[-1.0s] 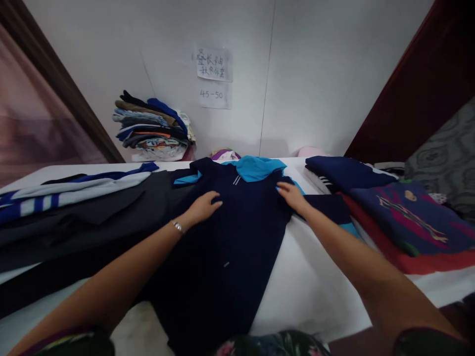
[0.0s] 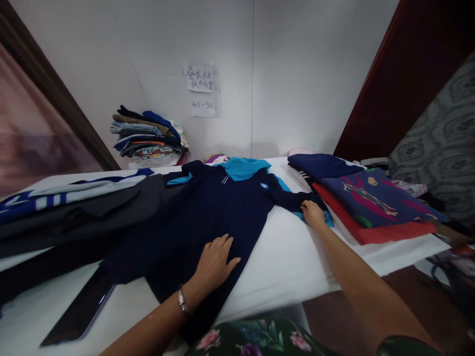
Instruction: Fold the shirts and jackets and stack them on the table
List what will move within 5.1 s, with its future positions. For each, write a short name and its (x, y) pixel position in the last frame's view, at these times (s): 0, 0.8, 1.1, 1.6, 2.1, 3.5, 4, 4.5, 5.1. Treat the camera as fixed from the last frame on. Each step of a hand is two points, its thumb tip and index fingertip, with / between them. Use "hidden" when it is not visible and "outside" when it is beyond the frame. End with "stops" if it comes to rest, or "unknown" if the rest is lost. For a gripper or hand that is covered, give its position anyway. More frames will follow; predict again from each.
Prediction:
navy and turquoise hooded jacket: (212, 225) (212, 230) (212, 230) (218, 240) (223, 247) (208, 246) (217, 242) (218, 241) (218, 237)
left hand: (236, 257)/(234, 240) (217, 246)/(214, 238) (260, 265)/(257, 259) (288, 279)/(287, 265) (158, 212)/(157, 212) unknown
right hand: (302, 206)/(300, 207) (322, 202)/(319, 202) (315, 204)/(313, 203) (319, 206)/(318, 204) (299, 210)/(300, 205) (281, 246)/(278, 239) (282, 191)/(277, 197) unknown

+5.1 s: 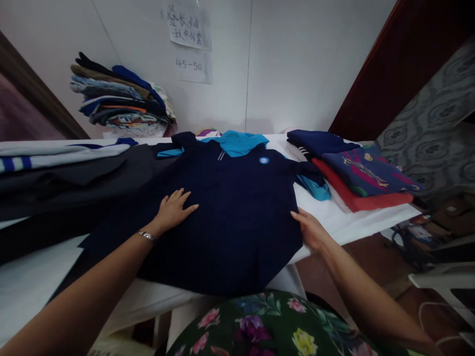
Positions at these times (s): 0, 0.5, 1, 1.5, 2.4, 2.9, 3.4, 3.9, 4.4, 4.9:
navy and turquoise hooded jacket: (219, 208) (215, 213) (215, 205) (216, 203) (213, 204) (215, 203) (225, 200) (237, 209) (212, 204) (208, 203)
left hand: (195, 205)/(189, 193) (208, 218)/(206, 206) (242, 225)/(242, 209) (242, 225)/(242, 209) unknown
right hand: (290, 212)/(286, 206) (295, 229)/(293, 213) (318, 197)/(321, 188) (315, 189)/(309, 189) (307, 191)/(311, 192) (374, 129)/(379, 129) (286, 207)/(284, 187) (286, 229)/(292, 208) (227, 230)/(226, 202) (226, 240)/(215, 229)

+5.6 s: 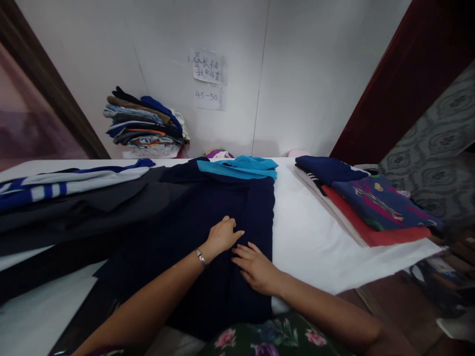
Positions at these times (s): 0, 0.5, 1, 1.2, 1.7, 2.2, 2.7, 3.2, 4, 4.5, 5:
navy and turquoise hooded jacket: (215, 232) (214, 231) (214, 229) (215, 225) (218, 216) (217, 223) (224, 229) (222, 223) (214, 219) (213, 224) (212, 223)
left hand: (241, 232)/(236, 229) (231, 225)/(230, 228) (246, 243)/(246, 226) (247, 248)/(247, 230) (246, 250)/(248, 229) (248, 252)/(249, 230) (218, 193)/(217, 189) (186, 171)/(189, 159) (178, 170)/(183, 168) (233, 265)/(243, 260) (240, 270)/(251, 262)
right hand: (241, 272)/(229, 263) (229, 279)/(217, 262) (254, 208)/(252, 197) (258, 191)/(260, 185) (263, 172)/(268, 166) (259, 178)/(265, 172) (255, 185)/(261, 178) stops

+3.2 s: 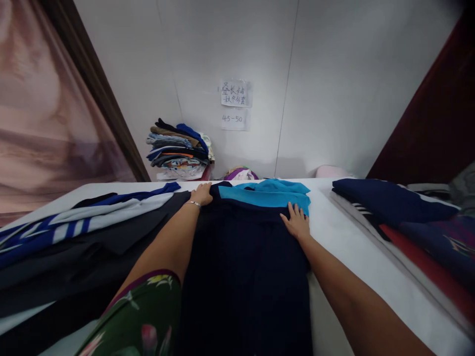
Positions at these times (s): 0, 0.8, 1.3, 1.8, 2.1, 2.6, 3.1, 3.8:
navy and turquoise hooded jacket: (245, 262) (236, 263) (234, 277) (233, 268) (234, 267) (235, 269) (240, 281) (241, 294)
left hand: (209, 197)/(212, 183) (198, 205)/(204, 200) outside/(274, 345) outside/(286, 350) outside/(298, 348) outside/(293, 355) outside outside/(283, 325)

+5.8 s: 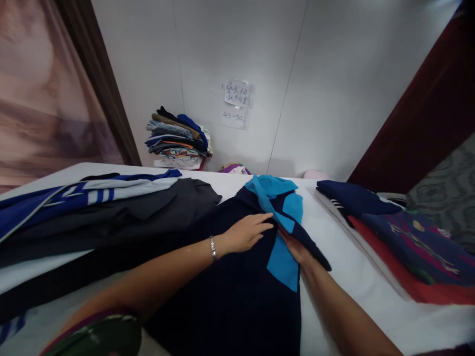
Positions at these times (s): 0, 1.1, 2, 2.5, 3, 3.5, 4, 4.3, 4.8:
navy and turquoise hooded jacket: (245, 262) (252, 271) (257, 260) (257, 250) (259, 248) (260, 247) (259, 259) (257, 257) (255, 256)
left hand: (260, 232)/(272, 224) (226, 265)/(230, 248) (257, 264)/(256, 251) (254, 274)/(257, 255) (246, 276)/(259, 254) (252, 275)/(256, 256) (255, 280)/(256, 261) (263, 299)/(261, 275) (251, 315)/(259, 281)
right hand: (289, 228)/(285, 213) (324, 165)/(319, 163) unknown

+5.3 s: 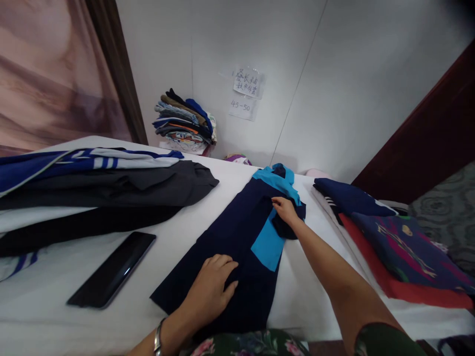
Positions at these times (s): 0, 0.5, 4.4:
navy and turquoise hooded jacket: (243, 242) (244, 244) (215, 246)
left hand: (231, 281)/(240, 265) (233, 284)/(236, 280) unknown
right hand: (277, 203)/(273, 198) (267, 207)/(267, 198) (322, 248)/(325, 243)

